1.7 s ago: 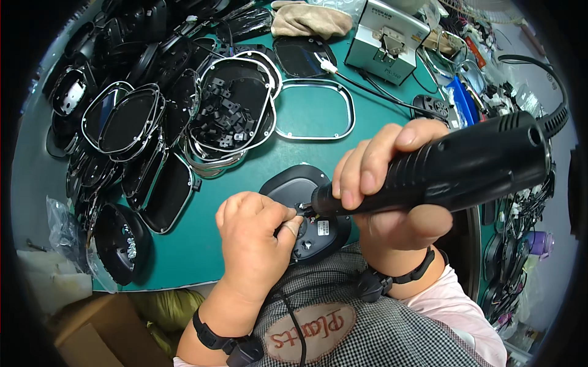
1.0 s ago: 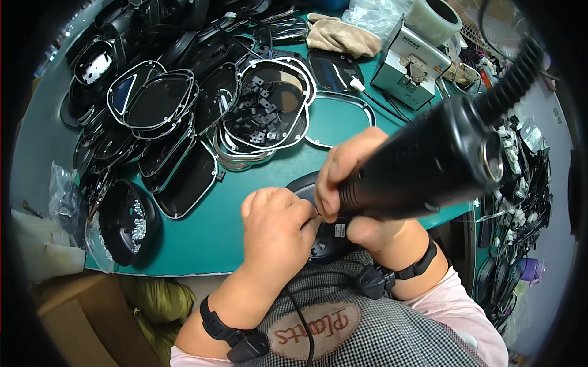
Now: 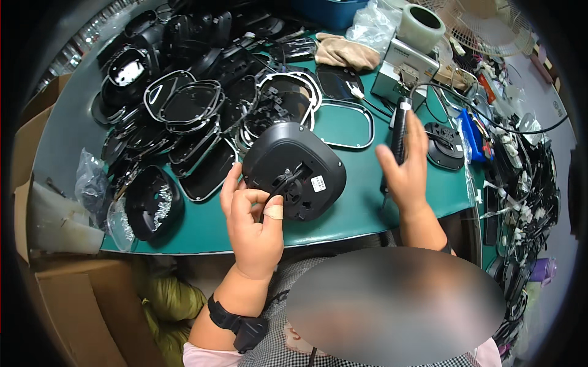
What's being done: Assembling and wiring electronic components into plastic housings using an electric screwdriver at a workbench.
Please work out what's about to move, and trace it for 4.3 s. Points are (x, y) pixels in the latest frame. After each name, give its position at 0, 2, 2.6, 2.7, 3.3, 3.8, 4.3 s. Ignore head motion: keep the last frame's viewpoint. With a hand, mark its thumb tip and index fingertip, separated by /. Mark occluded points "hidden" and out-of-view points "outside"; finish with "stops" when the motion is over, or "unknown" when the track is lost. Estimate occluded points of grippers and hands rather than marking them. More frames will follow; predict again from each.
black plastic housing with cable: (444, 145) (444, 145) (427, 144) (427, 145) (473, 153) (308, 193) (306, 200)
right hand: (378, 150)/(411, 113) (335, 170)/(325, 167) (442, 147)/(449, 135) (440, 146)/(447, 133) (498, 128)/(496, 131) (330, 177)/(326, 169) (318, 146)/(327, 144)

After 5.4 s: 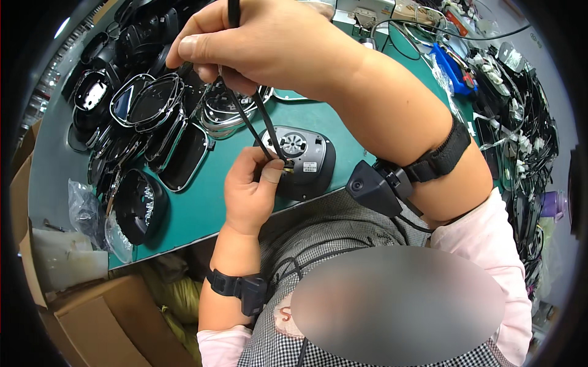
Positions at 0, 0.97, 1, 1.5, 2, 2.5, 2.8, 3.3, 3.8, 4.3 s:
black plastic housing with cable: (296, 162) (352, 152) (352, 154) (347, 158) (309, 164) (306, 163) (300, 150) (303, 152) (283, 153) (282, 148)
left hand: (279, 162)/(274, 161) (270, 131)/(291, 146) (267, 133)/(287, 148) (289, 148)/(293, 158) (286, 145)/(288, 150) (289, 163)/(285, 154) (263, 143)/(267, 147) (264, 149)/(275, 148) (298, 183)/(297, 189) (280, 159)/(271, 163)
right hand: (180, 62)/(176, 72) outside/(197, 42) outside/(190, 43) (148, 21)/(167, 35) (385, 60)/outside (441, 74)/(387, 67) (326, 170)/(332, 130) (311, 138)/(296, 113) (284, 157)/(280, 150) (279, 121)/(276, 113)

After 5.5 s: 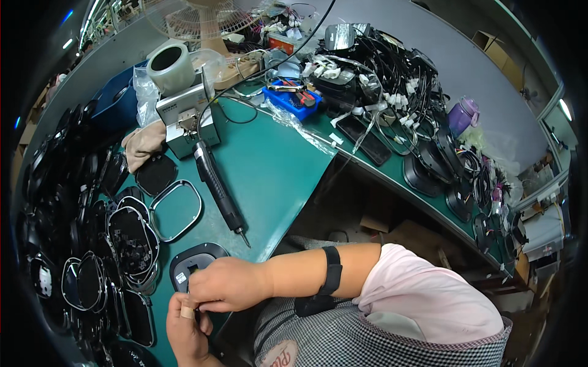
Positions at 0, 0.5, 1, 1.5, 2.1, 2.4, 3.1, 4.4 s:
black plastic housing with cable: (202, 272) (210, 268) (209, 272) (215, 276) (219, 278) (217, 279) stops
left hand: (180, 295)/(196, 301) (193, 294)/(204, 297) (189, 292)/(198, 293) (191, 297)/(207, 312) (189, 298)/(207, 311) (197, 301)/(208, 311) (198, 303)/(209, 309) (202, 303)/(195, 304)
right hand: (206, 309)/(192, 302) (208, 299)/(202, 289) (207, 283)/(203, 275) (212, 294)/(206, 287) (216, 292)/(207, 286) (215, 293)/(206, 286) (210, 294)/(205, 288) (202, 293)/(196, 291)

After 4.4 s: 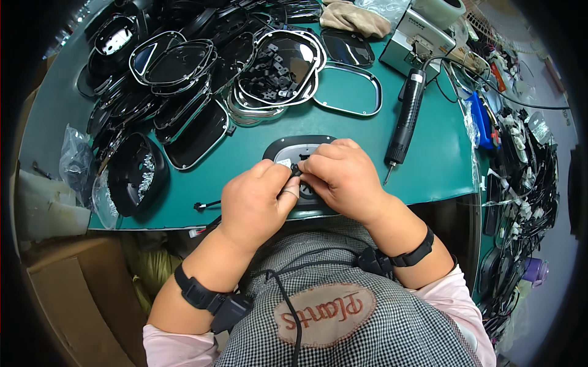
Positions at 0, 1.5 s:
black plastic housing with cable: (302, 172) (321, 157)
left hand: (294, 183)/(287, 177) (158, 183)/(148, 183)
right hand: (306, 176)/(305, 168) (409, 114)/(426, 90)

